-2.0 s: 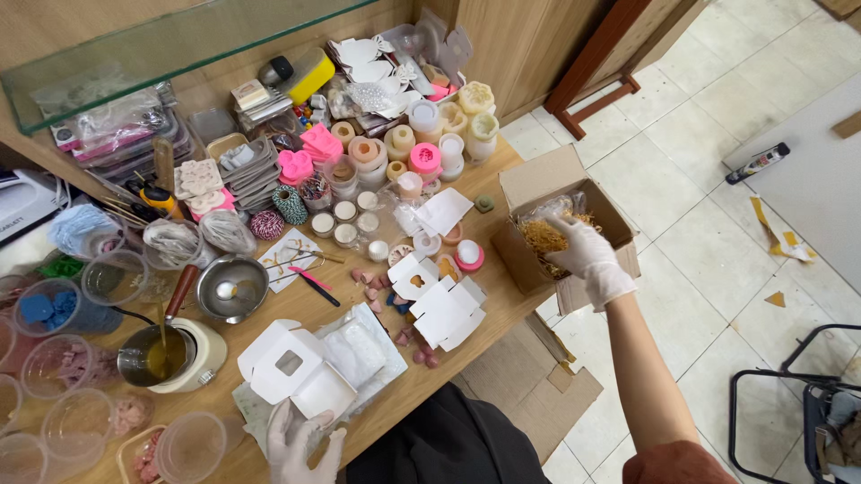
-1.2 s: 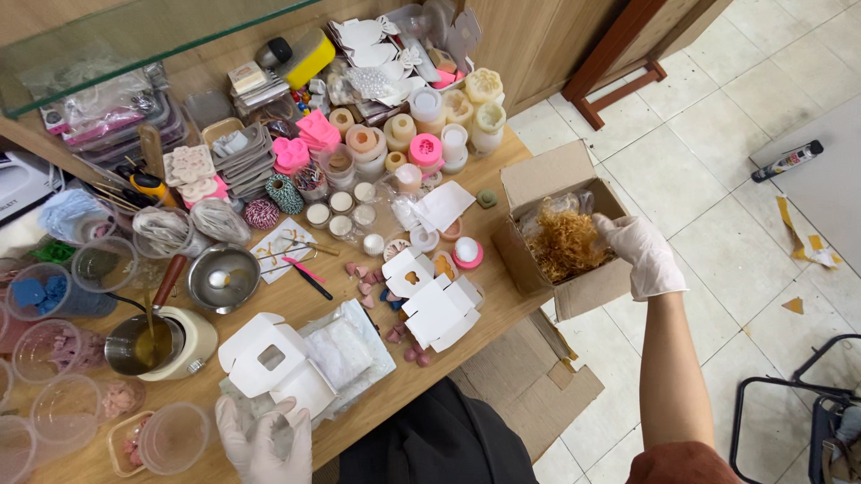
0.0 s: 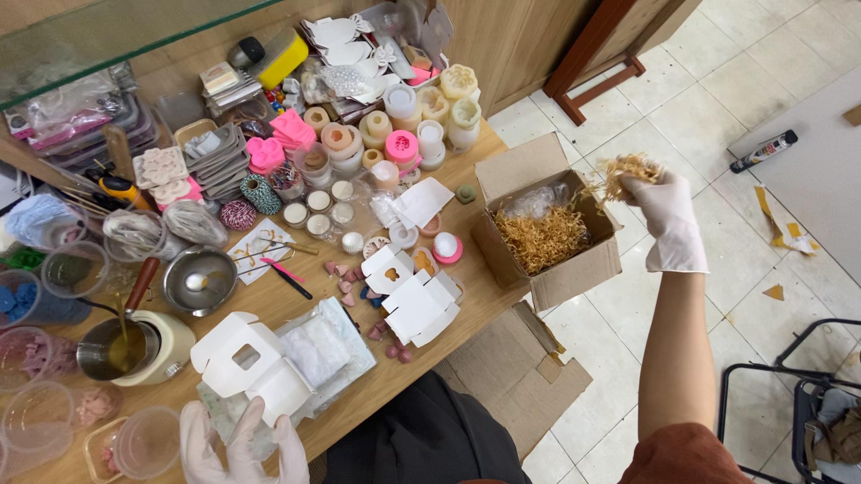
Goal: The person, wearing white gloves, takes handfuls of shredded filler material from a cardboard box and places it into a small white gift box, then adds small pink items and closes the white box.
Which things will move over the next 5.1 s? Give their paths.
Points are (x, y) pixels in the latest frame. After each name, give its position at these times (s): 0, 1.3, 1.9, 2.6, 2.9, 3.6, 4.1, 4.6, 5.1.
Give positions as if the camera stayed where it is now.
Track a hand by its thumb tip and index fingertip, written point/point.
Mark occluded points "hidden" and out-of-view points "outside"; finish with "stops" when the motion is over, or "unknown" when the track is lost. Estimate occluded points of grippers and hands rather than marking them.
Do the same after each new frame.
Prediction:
small white gift box with window lid: (256, 370) (264, 364) (267, 358) (267, 354) (269, 351) (267, 355) (266, 357) (262, 371) (262, 371)
handful of shredded golden filler: (630, 172) (304, 367) (301, 368) (290, 377) (288, 376) (292, 381) (290, 376) (286, 391) (286, 391)
left hand: (278, 420)/(251, 404) (269, 422)/(234, 408) (278, 413)/(245, 393) (285, 415)/(269, 390) (293, 411)/(281, 394) (300, 414)/(274, 397) (317, 416)/(281, 394) (279, 452)/(259, 440) (337, 441)/(314, 422)
right hand: (624, 177)/(625, 169) (294, 374)/(286, 364) (305, 373)/(288, 351) (301, 385)/(292, 369) (294, 372)/(291, 355) (294, 375)/(287, 362) (303, 378)/(288, 364) (502, 239)/(499, 222) (538, 222)/(543, 218)

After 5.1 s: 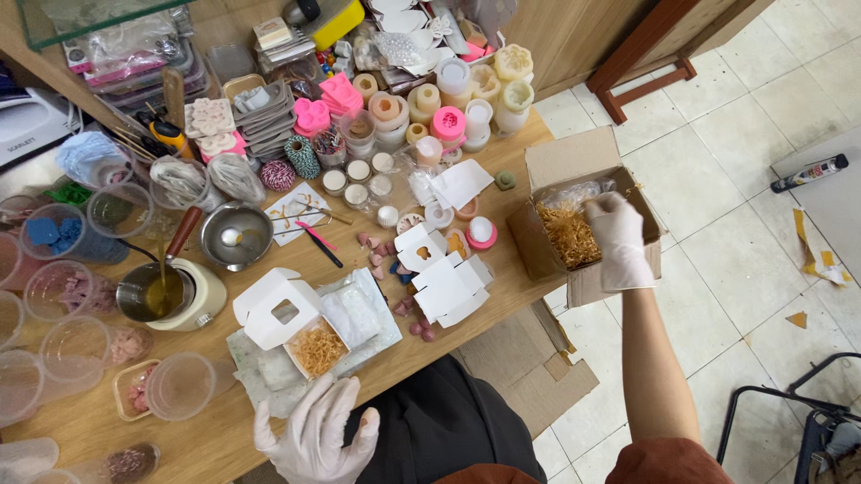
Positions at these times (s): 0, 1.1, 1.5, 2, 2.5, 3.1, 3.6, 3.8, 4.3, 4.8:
tuft of shredded golden filler strands: hidden (619, 203) (611, 210) (602, 219) (639, 196) (679, 183) (730, 170) (767, 163) (717, 177) outside
left hand: (374, 402)/(352, 380) (390, 385)/(375, 365) (395, 384)/(382, 362) (391, 379)/(382, 359) (489, 319)/(462, 276) (649, 187)/(650, 183) (636, 181)/(634, 175) (594, 174)/(592, 170) (549, 165)/(546, 163) (611, 173)/(613, 160)
right hand: (583, 211)/(587, 207) (639, 199)/(635, 193) (625, 216)/(626, 204) (614, 225)/(610, 211) (641, 209)/(639, 180) (673, 197)/(675, 184) (747, 167)/(748, 158) (788, 154)/(793, 149) (724, 174)/(726, 166) outside

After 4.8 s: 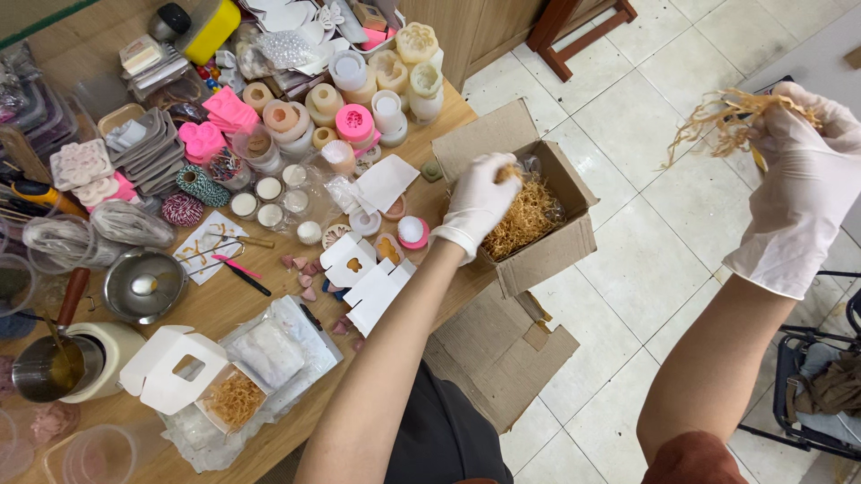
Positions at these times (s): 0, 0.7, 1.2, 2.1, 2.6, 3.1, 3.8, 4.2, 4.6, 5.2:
small white gift box with window lid: (200, 380) (200, 380) (200, 380) (200, 380) (200, 380) (244, 350) stops
tuft of shredded golden filler strands: (733, 118) (452, 244) (282, 357) (251, 357) (241, 340) (221, 382) (234, 383) (236, 377) (250, 377) (233, 388)
left hand: (509, 168)/(510, 154) (512, 319)/(522, 270) (351, 449)/(352, 430) (242, 483)/(234, 463) (233, 453)/(217, 434) (271, 433)/(230, 408) (224, 421)/(208, 417) (244, 399)/(219, 392) (262, 412)/(242, 408) (231, 435)/(182, 427)
right hand: (778, 102)/(789, 91) (464, 240)/(461, 220) (284, 358)/(280, 345) (254, 353)/(248, 335) (246, 323)/(240, 307) (224, 366)/(219, 353) (259, 364)/(262, 354) (244, 384)/(242, 372) (252, 365)/(254, 355) (244, 396)/(229, 365)

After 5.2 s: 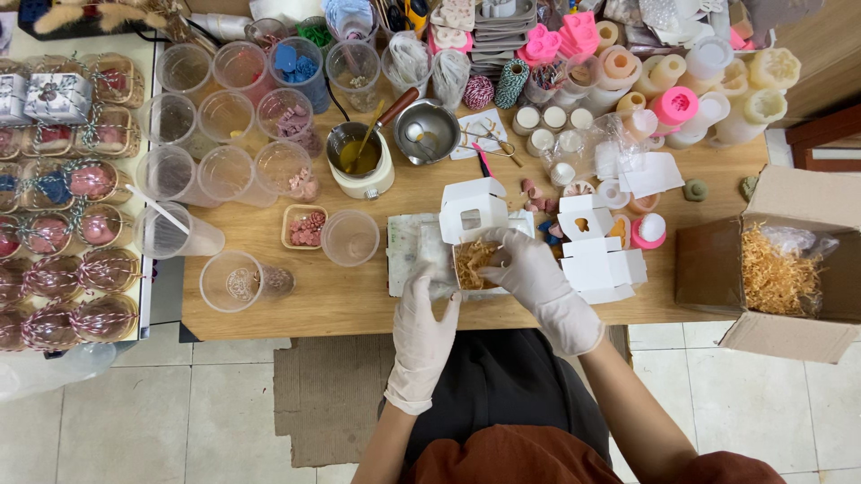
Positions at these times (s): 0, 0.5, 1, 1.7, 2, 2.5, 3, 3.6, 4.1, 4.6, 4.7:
left hand: (460, 296)/(433, 264) (463, 294)/(454, 272) (477, 272)/(479, 262) (478, 283)/(478, 265) (494, 311)/(478, 275) (490, 299)/(478, 265) (467, 296)/(464, 287) (446, 285)/(438, 271) (460, 297)/(454, 285) (480, 299)/(442, 258) (477, 300)/(432, 244)
right hand: (480, 273)/(482, 240) (485, 270)/(478, 256) (492, 274)/(487, 251) (485, 271)/(487, 251) (499, 270)/(497, 247) (488, 274)/(492, 246) (483, 276)/(476, 258) (472, 274)/(462, 252) (469, 294)/(462, 254) (474, 284)/(465, 245) (483, 274)/(472, 245)

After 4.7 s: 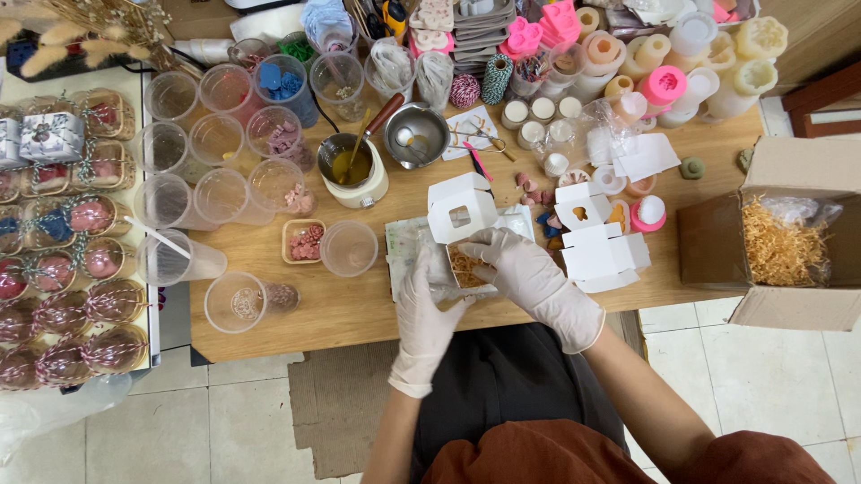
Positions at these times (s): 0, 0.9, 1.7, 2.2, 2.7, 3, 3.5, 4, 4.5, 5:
tuft of shredded golden filler strands: (467, 266) (473, 260) (469, 248) (468, 263) stops
small white paper liner cup: hidden hidden (658, 214) (653, 207) (650, 209) (646, 211) (668, 202) (460, 254) (451, 255) (455, 242)
small pink wax piece: hidden hidden hidden hidden hidden hidden hidden (512, 204) (512, 204) (529, 193)
left hand: (472, 299)/(423, 246) (475, 294)/(447, 247) (497, 305)/(469, 262) (475, 312)/(445, 282) (472, 320)/(442, 289) (478, 318)/(446, 283) (469, 319)/(434, 286) outside/(385, 450) (408, 466)/(413, 425) (396, 337)/(414, 339)
right hand: (476, 273)/(463, 244) (488, 272)/(483, 258) (482, 275)/(476, 256) (664, 204)/(663, 190) (647, 209)/(662, 203) (652, 208)/(662, 200) (681, 203)/(689, 189) (469, 247)/(478, 239) (451, 250)/(474, 241) (542, 202)/(546, 195)

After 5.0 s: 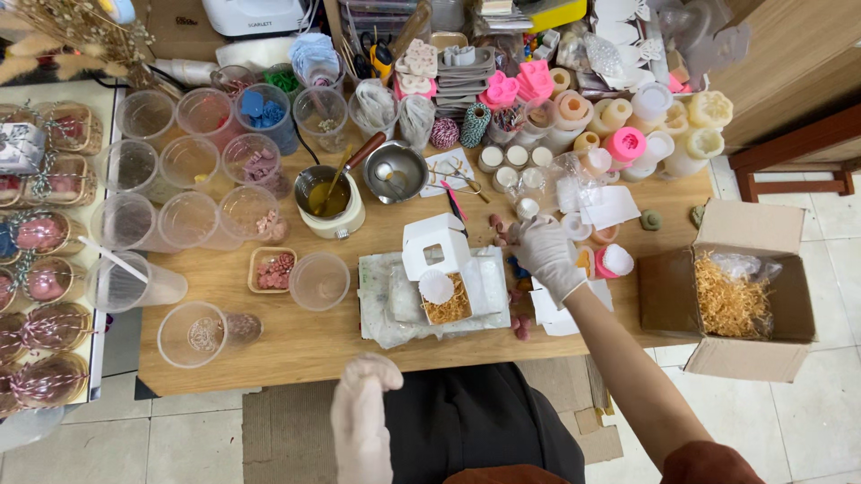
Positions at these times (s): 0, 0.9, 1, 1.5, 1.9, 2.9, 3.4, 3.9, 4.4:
small pink wax piece: (503, 237) (454, 284) (440, 288) (431, 292) (430, 296) (427, 287) stops
small white paper liner cup: (618, 259) (618, 259) (618, 259) (618, 259) (618, 259) (610, 260) (608, 259) (608, 237) (492, 276)
left hand: (371, 381)/(388, 384) (444, 313)/(403, 282) (441, 313)/(400, 283) (430, 313)/(421, 306) (453, 332)/(436, 318) (442, 346)/(432, 331) (429, 348)/(423, 330) (427, 320)/(420, 285) (445, 316)/(441, 282)
right hand: (515, 246)/(519, 239) (464, 298)/(462, 279) (444, 301)/(447, 288) (437, 297)/(446, 284) (434, 299)/(435, 286) (607, 258)/(614, 251) (613, 255)/(621, 253) (612, 236)/(616, 229) (504, 266)/(502, 254)

